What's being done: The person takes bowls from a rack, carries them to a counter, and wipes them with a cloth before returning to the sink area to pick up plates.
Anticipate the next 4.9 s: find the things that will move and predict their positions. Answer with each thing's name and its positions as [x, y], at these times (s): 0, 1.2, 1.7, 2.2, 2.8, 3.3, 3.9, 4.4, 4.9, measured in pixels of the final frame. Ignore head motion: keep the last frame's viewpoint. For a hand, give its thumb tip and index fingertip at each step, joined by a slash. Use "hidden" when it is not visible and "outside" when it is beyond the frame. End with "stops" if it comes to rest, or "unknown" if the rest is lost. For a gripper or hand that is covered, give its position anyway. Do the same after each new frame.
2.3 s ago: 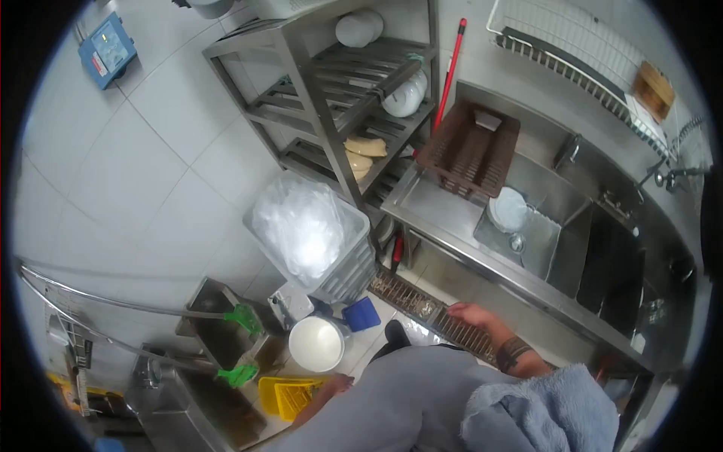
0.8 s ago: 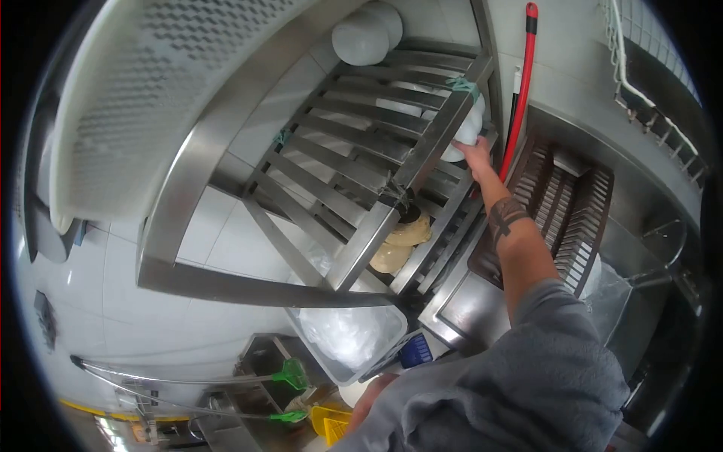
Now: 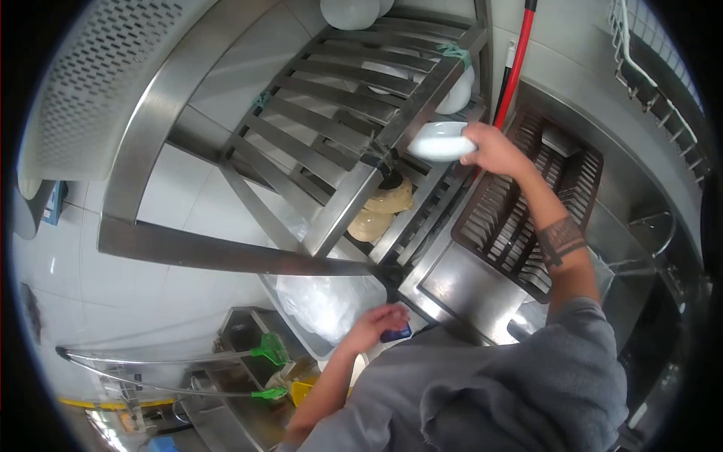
shallow white bowl: [442, 141] [411, 301] [412, 302] hidden hidden hidden hidden hidden hidden
shallow white bowl: [454, 96] [454, 99] [449, 130] [417, 294] [413, 304] [414, 306] [415, 309] [420, 303] hidden
shallow white bowl: [464, 79] [464, 79] [464, 79] [464, 79] [464, 79] [464, 79] [456, 104] [444, 135] [413, 299]
left hand: [396, 311]/[405, 307] [386, 306]/[396, 300] [378, 297]/[395, 296] [375, 296]/[397, 291] [399, 314]/[395, 299] [396, 319]/[392, 301] [394, 309]/[392, 301] [394, 320]/[391, 305] [365, 295]/[393, 290]
right hand: [465, 160]/[465, 143] [452, 86]/[462, 86] [463, 144]/[465, 134] [467, 297]/[464, 292] [459, 306]/[449, 305] [442, 99]/[456, 91] [458, 70]/[457, 67] [467, 146]/[464, 127] [461, 303]/[454, 302]

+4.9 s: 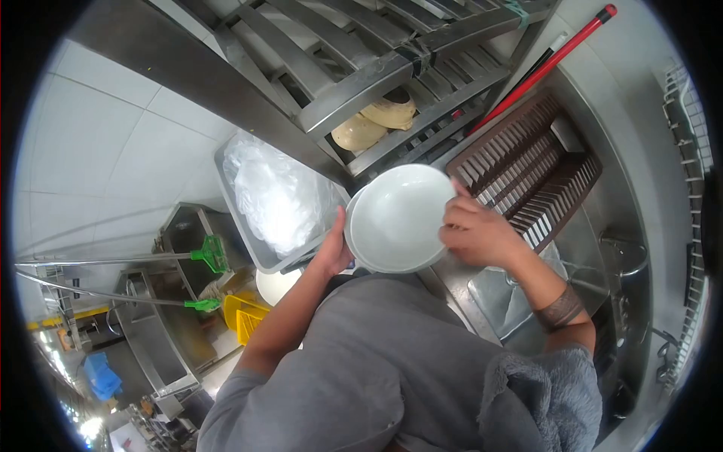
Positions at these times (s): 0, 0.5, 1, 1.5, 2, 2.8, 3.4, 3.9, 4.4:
shallow white bowl: [404, 217] [390, 229] [386, 225] [389, 227] [389, 228] [387, 228] [389, 227] hidden hidden
deep white bowl: outside outside outside outside outside outside [485, 86] [384, 238] [388, 229]
left hand: [340, 204]/[368, 208] [368, 224]/[364, 207] [361, 233]/[356, 206] [356, 238]/[364, 209] [357, 238]/[363, 210] [356, 237]/[356, 222] [356, 212]/[362, 209] [337, 199]/[371, 204] [351, 186]/[374, 191]
right hand: [454, 237]/[452, 233] [435, 249]/[432, 248] [420, 235]/[425, 188] [423, 228]/[420, 183] outside outside [568, 118]/[565, 94] [435, 270]/[434, 259] [436, 258]/[433, 250]

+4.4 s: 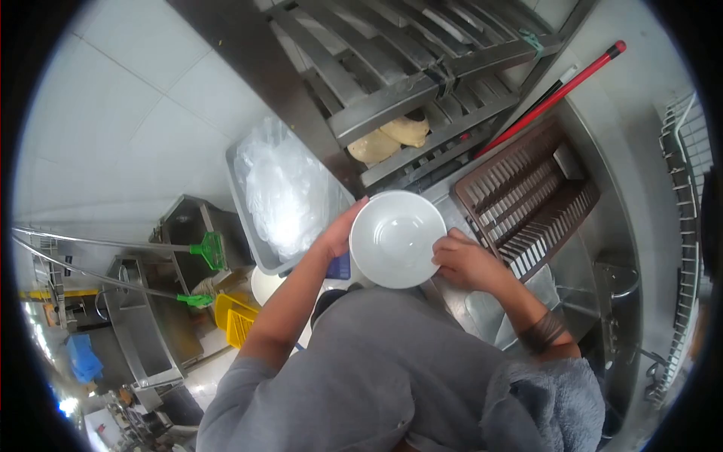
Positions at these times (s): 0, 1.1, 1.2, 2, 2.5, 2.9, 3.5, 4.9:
deep white bowl: hidden outside outside [510, 27] [457, 254] [406, 239] [400, 241] [425, 197]
left hand: [366, 195]/[386, 202] [404, 191]/[414, 197] [401, 193]/[411, 199] [401, 194]/[413, 200] [402, 199]/[422, 198] [397, 196]/[406, 199] [405, 187]/[413, 199] [419, 184]/[426, 194]
right hand: [443, 269]/[441, 261] outside outside [545, 31]/[546, 34] [456, 288]/[463, 280] [447, 276]/[448, 272] [458, 225]/[462, 200] [460, 24]/[464, 22]

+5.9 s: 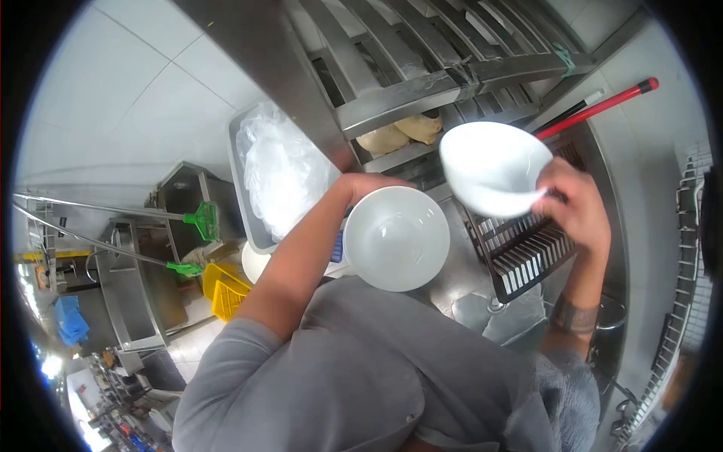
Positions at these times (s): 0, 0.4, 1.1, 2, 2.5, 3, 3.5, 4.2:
deep white bowl: [496, 168] [393, 245] [400, 238] [404, 223] [391, 239] [403, 236] hidden hidden
deep white bowl: [509, 19] [509, 19] [509, 19] [495, 21] [498, 62] [498, 166] [398, 224] [402, 229]
left hand: [404, 195]/[413, 193] [405, 198]/[412, 196] [422, 178]/[429, 194] [416, 177]/[429, 191] [406, 178]/[415, 194] [412, 173]/[414, 182] [407, 188]/[422, 183] [361, 198]/[377, 201]
right hand: [535, 203]/[541, 187] [446, 288]/[442, 282] [498, 84]/[496, 82] [493, 49]/[500, 40] [514, 95]/[516, 82] [526, 226]/[538, 213] [461, 271]/[453, 259] [443, 214]/[430, 209]

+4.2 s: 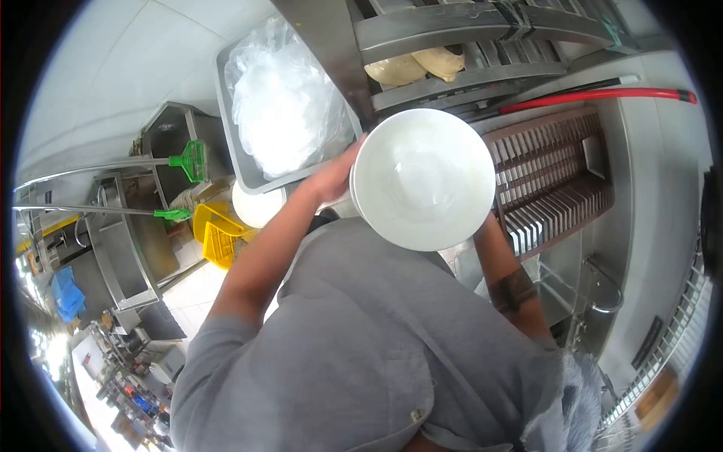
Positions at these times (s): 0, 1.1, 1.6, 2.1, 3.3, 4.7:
deep white bowl: [425, 179] [247, 353] [224, 401] [196, 409] [171, 410] [174, 425]
left hand: [371, 135]/[388, 139] [228, 344]/[235, 315] [233, 408]/[231, 388] [211, 414]/[208, 402] [180, 414]/[179, 407] [182, 426]/[181, 422]
right hand: [462, 161]/[446, 153] [264, 278]/[263, 269] [206, 354]/[209, 350] [181, 372]/[186, 371] [166, 388]/[169, 387] [173, 412]/[176, 412]

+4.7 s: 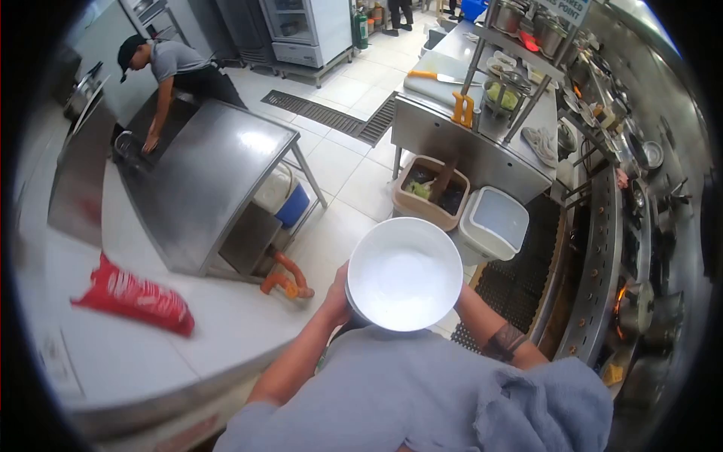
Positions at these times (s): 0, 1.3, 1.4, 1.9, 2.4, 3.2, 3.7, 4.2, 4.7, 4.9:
deep white bowl: [404, 275] [375, 38] [385, 33] [435, 28] [466, 37] [488, 31] [474, 4] outside outside outside
gray towel: [542, 407] [542, 407] [542, 407] [542, 407] [542, 407] [542, 407] [542, 407] outside outside outside
left hand: [355, 260]/[373, 258] [357, 28]/[365, 35] [369, 23]/[377, 30] [428, 13]/[432, 23] [465, 24]/[465, 34] [490, 30]/[488, 38] outside/[477, 4] outside outside outside
right hand: [434, 248]/[422, 245] [393, 34]/[387, 37] [402, 33]/[396, 35] [447, 33]/[444, 33] [471, 43]/[470, 43] [488, 25]/[491, 31] [480, 7]/[485, 10] outside outside outside

